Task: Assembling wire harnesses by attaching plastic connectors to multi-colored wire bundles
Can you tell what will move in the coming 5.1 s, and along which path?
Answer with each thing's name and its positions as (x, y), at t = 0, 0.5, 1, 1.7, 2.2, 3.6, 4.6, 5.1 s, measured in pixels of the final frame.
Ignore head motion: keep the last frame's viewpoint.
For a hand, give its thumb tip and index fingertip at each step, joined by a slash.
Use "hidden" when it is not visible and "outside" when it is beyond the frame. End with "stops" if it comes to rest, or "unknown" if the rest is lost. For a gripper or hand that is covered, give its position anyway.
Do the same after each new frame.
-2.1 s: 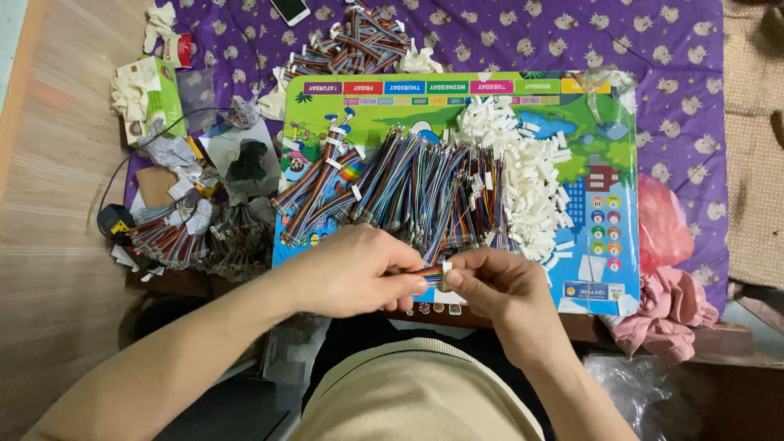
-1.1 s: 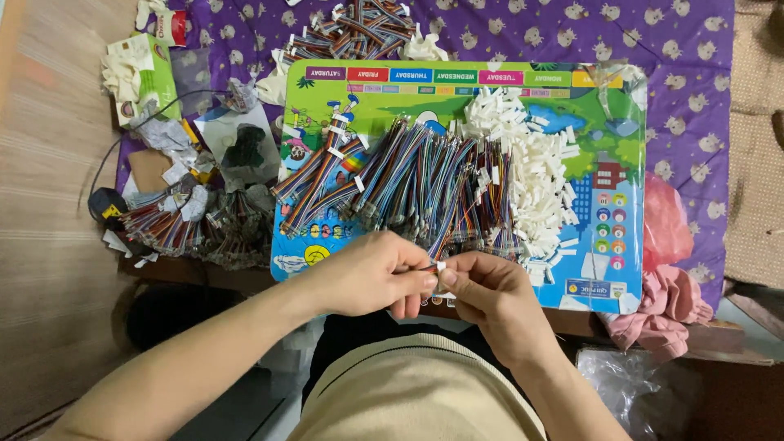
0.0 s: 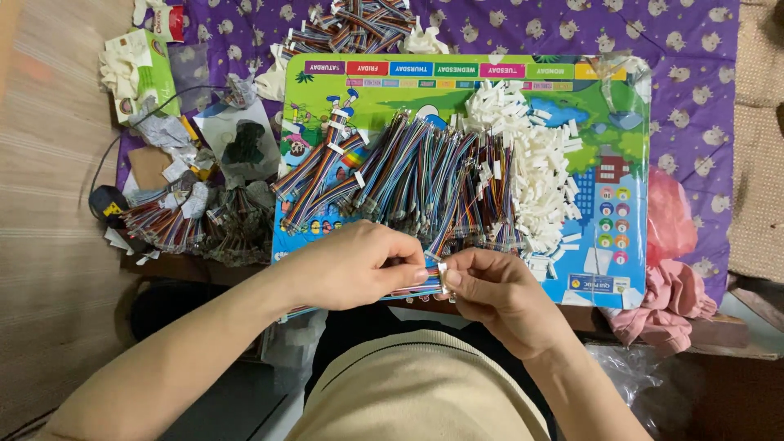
multi-colored wire bundle: (386, 294) (389, 296) (413, 289) (478, 211) (533, 189) (460, 275) (448, 305) (424, 288)
white plastic connector: (442, 274) (448, 276) (438, 277) (457, 259) hidden (440, 333) (417, 357) (387, 325)
left hand: (416, 275)/(398, 289) (423, 279)/(409, 288) (414, 282)/(409, 291) (434, 247)/(445, 252) (506, 271)/(518, 257) (504, 222)/(512, 235) (503, 263)/(502, 273) (491, 246)/(495, 254)
right hand: (444, 277)/(441, 277) (451, 279)/(448, 280) (439, 279)/(438, 281) (471, 252)/(461, 274) (496, 273)/(484, 297) (523, 240)/(521, 286) (509, 215)/(480, 236) (505, 217)/(483, 229)

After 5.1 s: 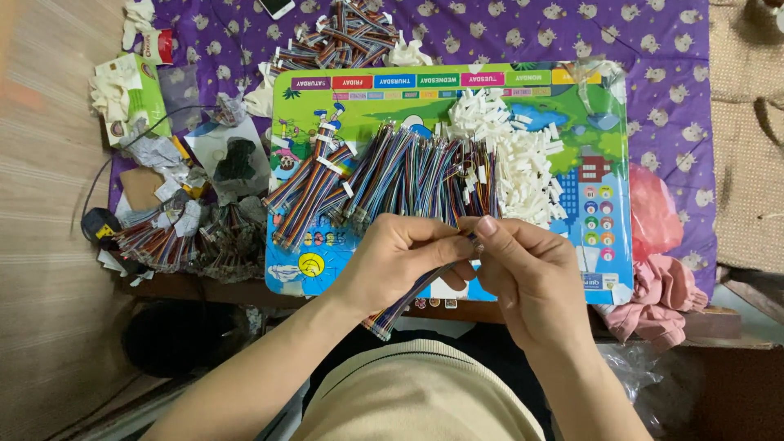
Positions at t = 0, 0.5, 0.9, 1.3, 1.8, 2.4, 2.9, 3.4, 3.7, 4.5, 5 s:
multi-colored wire bundle: (410, 292) (390, 283) (386, 308) (380, 316) (377, 313) (380, 305) (378, 310) (378, 313) stops
white plastic connector: (376, 330) (345, 322) (330, 330) (301, 338) (293, 329) (297, 316) (295, 324) (298, 332) (300, 332) (303, 348) (299, 339)
white plastic connector: hidden (478, 239) (471, 259) (474, 288) (472, 303) (472, 295) (469, 291) (468, 294) (469, 294) (468, 298) (469, 301)
left hand: (472, 247)/(477, 255) (446, 246)/(448, 260) (451, 293)/(450, 307) (448, 314)/(437, 329) (454, 321)/(438, 330) (456, 310)/(438, 318) (454, 316)/(436, 322) (454, 321)/(438, 325) stops
right hand: (485, 219)/(464, 232) (481, 256)/(466, 217) (476, 269)/(450, 255) (482, 298)/(467, 282) (481, 311)/(460, 290) (479, 307)/(467, 290) (478, 299)/(466, 291) (476, 301)/(462, 291) (476, 302)/(461, 293) (477, 306)/(464, 294) (478, 309)/(470, 303)

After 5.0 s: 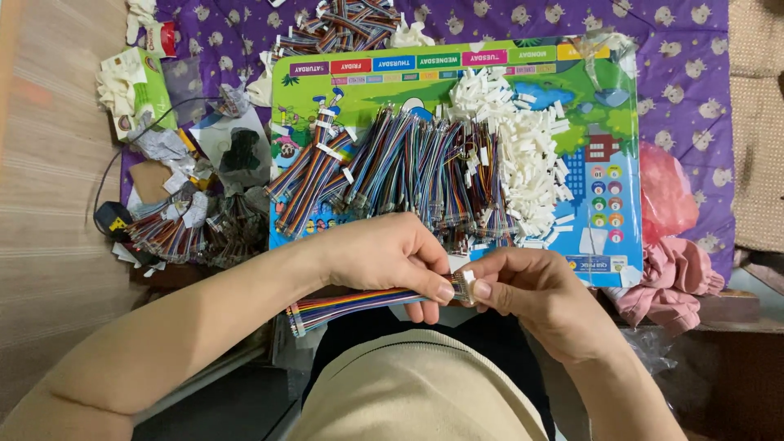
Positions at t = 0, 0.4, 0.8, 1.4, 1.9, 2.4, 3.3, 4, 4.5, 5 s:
multi-colored wire bundle: (375, 299) (372, 293) (372, 297) (377, 294) (382, 304) (388, 315) (372, 303) (447, 266) stops
white plastic connector: (295, 320) (295, 315) (294, 318) (297, 324) (288, 339) (296, 362) (281, 325) hidden hidden hidden
white plastic connector: (468, 283) (463, 271) (462, 277) (470, 265) (479, 267) (477, 270) (470, 276) (469, 265) stops
left hand: (452, 298)/(441, 306) (448, 290)/(433, 299) (447, 292)/(435, 302) (453, 275)/(447, 296) (455, 275)/(450, 290) (455, 278)/(432, 295) (444, 271)/(427, 286) (446, 267)/(419, 293) (453, 261)/(421, 275) (447, 263)/(419, 269)
right hand: (477, 290)/(469, 285) (465, 280)/(462, 277) (461, 287)/(458, 285) (469, 272)/(460, 267) (480, 275)/(472, 272) (479, 277)/(471, 275) (463, 282)/(464, 287) (461, 271)/(463, 270) (469, 270)/(468, 265) (465, 268)/(463, 262)

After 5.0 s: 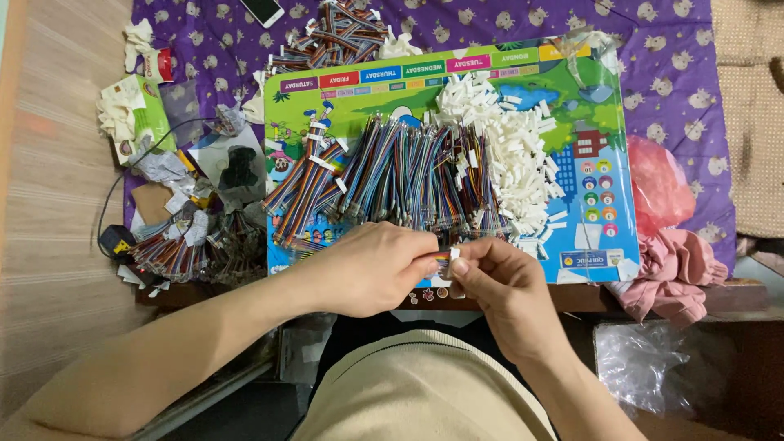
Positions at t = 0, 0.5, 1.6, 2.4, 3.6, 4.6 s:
multi-colored wire bundle: (437, 265) (443, 251) (309, 200) (303, 201) stops
white plastic connector: (454, 257) (455, 242) (325, 158) stops
multi-colored wire bundle: hidden hidden hidden (402, 177) (420, 177) (426, 289)
small white plastic connectors: hidden hidden hidden hidden (469, 268) (504, 264)
left hand: (438, 264)/(412, 271) (444, 252)/(433, 251) (319, 178)/(308, 164) (397, 192)/(392, 195) (449, 254)/(452, 254) (472, 246)/(472, 257)
right hand: (457, 267)/(454, 262) (456, 254)/(454, 252) (517, 214)/(551, 190) (555, 166)/(543, 182) (420, 263)/(430, 295) (471, 221)/(453, 218)

